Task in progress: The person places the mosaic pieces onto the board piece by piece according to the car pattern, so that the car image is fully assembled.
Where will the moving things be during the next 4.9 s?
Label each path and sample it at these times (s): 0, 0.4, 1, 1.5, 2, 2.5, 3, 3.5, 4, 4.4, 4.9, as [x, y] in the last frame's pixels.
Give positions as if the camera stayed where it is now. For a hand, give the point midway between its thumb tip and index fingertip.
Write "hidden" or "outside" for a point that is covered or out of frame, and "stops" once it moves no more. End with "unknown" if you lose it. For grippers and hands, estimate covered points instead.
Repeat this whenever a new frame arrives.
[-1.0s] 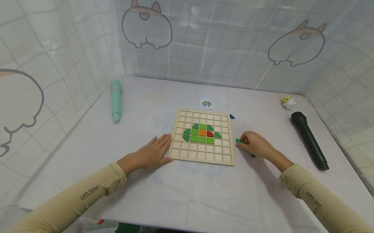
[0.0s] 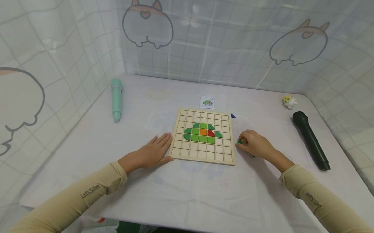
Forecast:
dark green quarter-circle mosaic piece: [240, 142] [241, 143] [238, 141] [219, 141] stops
right hand: [235, 144] [235, 144] [235, 138] [218, 137] [217, 137] [218, 138] [239, 136] [254, 146] [252, 150] [251, 150] [247, 150]

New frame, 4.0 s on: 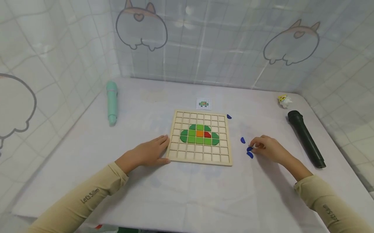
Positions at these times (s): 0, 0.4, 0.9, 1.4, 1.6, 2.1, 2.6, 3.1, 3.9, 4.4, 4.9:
blue semicircle mosaic piece: [250, 149] [248, 149] [247, 149] [246, 149] [244, 147] [214, 144] [206, 147] stops
blue semicircle mosaic piece: [243, 140] [243, 140] [243, 140] [243, 140] [243, 140] [243, 140] [243, 140] [243, 140] [242, 139] [240, 140] [221, 142]
right hand: [248, 150] [247, 150] [244, 150] [243, 151] [241, 149] [211, 148] [203, 151] [204, 148] [238, 142] [238, 143] [219, 145]

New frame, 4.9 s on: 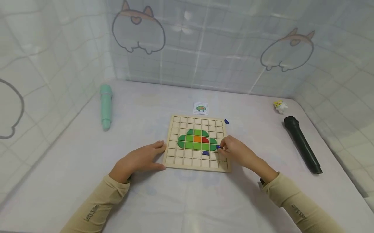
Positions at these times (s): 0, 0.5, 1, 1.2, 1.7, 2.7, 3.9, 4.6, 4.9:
blue semicircle mosaic piece: [219, 148] [206, 156] stops
blue semicircle mosaic piece: [227, 122] [227, 122] [227, 122] [227, 122] [227, 122] [226, 124] [242, 132] [241, 136] [240, 136]
right hand: [217, 151] [204, 159] [202, 157] [209, 153] [234, 144] [223, 125] [235, 134] [237, 137] [236, 137]

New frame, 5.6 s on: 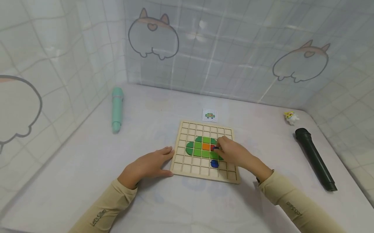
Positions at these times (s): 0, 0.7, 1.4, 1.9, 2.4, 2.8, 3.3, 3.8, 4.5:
blue semicircle mosaic piece: [216, 148] [196, 159] stops
blue semicircle mosaic piece: [258, 174] [258, 174] [258, 172] [257, 172] [253, 168] [228, 164] [198, 162] stops
right hand: [212, 152] [193, 162] [229, 158] [252, 174] [247, 173] [222, 168] [197, 165] [193, 165] unknown

